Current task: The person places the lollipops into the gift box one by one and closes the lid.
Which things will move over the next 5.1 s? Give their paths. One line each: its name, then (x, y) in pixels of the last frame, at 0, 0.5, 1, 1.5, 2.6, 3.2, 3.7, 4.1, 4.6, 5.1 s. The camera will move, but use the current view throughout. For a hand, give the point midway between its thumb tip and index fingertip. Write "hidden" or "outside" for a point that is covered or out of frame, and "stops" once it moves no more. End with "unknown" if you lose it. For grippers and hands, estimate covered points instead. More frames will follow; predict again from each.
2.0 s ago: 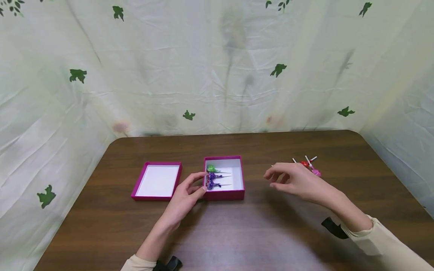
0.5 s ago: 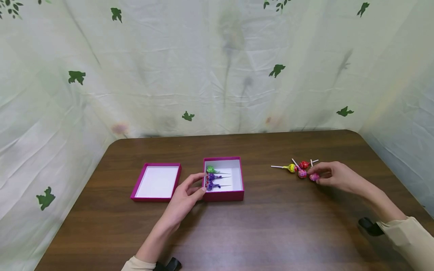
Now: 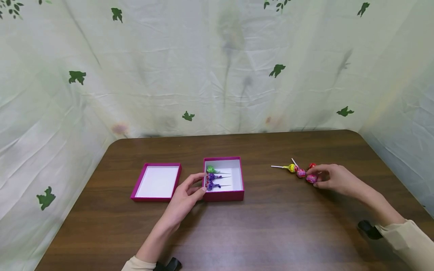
pink lollipop: (312, 178) (308, 177) (305, 177) (295, 179) (273, 178) (254, 170) (235, 167) (219, 175) (213, 183) (210, 188)
right hand: (304, 180) (299, 179) (295, 179) (286, 181) (265, 180) (247, 173) (229, 169) (213, 177) (208, 185) (206, 189)

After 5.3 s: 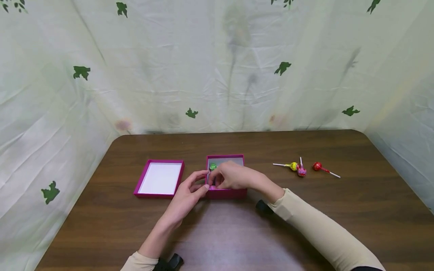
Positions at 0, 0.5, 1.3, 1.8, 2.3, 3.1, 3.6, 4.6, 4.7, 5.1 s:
right hand: (208, 189) (208, 187) (219, 180) (237, 177) (257, 177) (292, 177) (295, 173) (290, 180) (289, 181) (286, 180)

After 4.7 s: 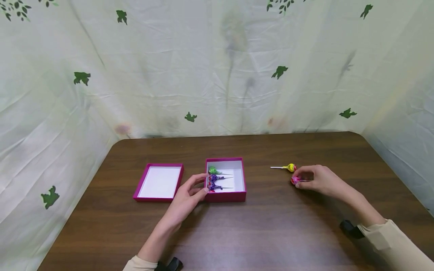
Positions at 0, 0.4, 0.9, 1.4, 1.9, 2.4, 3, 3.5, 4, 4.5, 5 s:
pink lollipop: (296, 180) (293, 178) (286, 178) (275, 175) (264, 175) (251, 176) (243, 172) (233, 166) (222, 165) (221, 169) (220, 171)
right hand: (288, 183) (285, 182) (278, 182) (268, 178) (257, 178) (245, 178) (236, 174) (226, 168) (215, 167) (214, 171) (214, 172)

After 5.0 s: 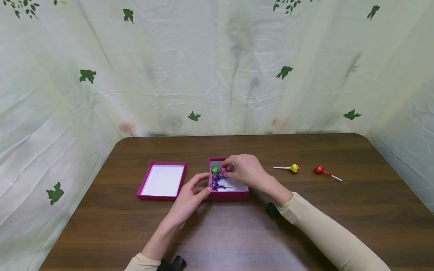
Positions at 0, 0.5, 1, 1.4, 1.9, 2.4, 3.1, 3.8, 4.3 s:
right hand: (217, 172) (218, 172) (219, 169) (222, 170) (239, 169) (264, 167) (287, 165) (287, 173) (287, 175)

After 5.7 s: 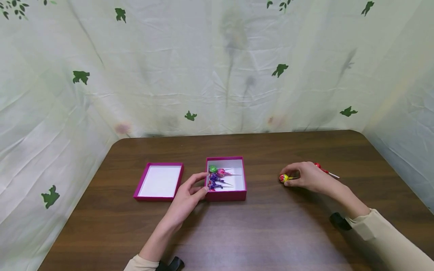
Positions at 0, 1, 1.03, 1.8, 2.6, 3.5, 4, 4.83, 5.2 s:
yellow lollipop: (284, 178) (269, 167) (269, 167) (242, 160) (222, 175) (220, 179) stops
right hand: (276, 182) (262, 170) (261, 170) (235, 163) (216, 177) (214, 181) (215, 178) (231, 171) (249, 169)

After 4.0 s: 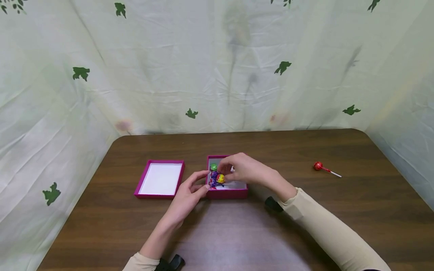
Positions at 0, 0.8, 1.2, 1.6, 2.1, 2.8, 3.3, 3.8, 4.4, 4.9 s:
red lollipop: (319, 166) (319, 166) (319, 166) (319, 166) (319, 166) (319, 166) (319, 166) (317, 172) (311, 171) (299, 171)
right hand: (216, 176) (233, 170) (251, 168) (272, 169) (293, 169) (314, 166) (313, 167) (307, 172) (300, 172) (290, 172)

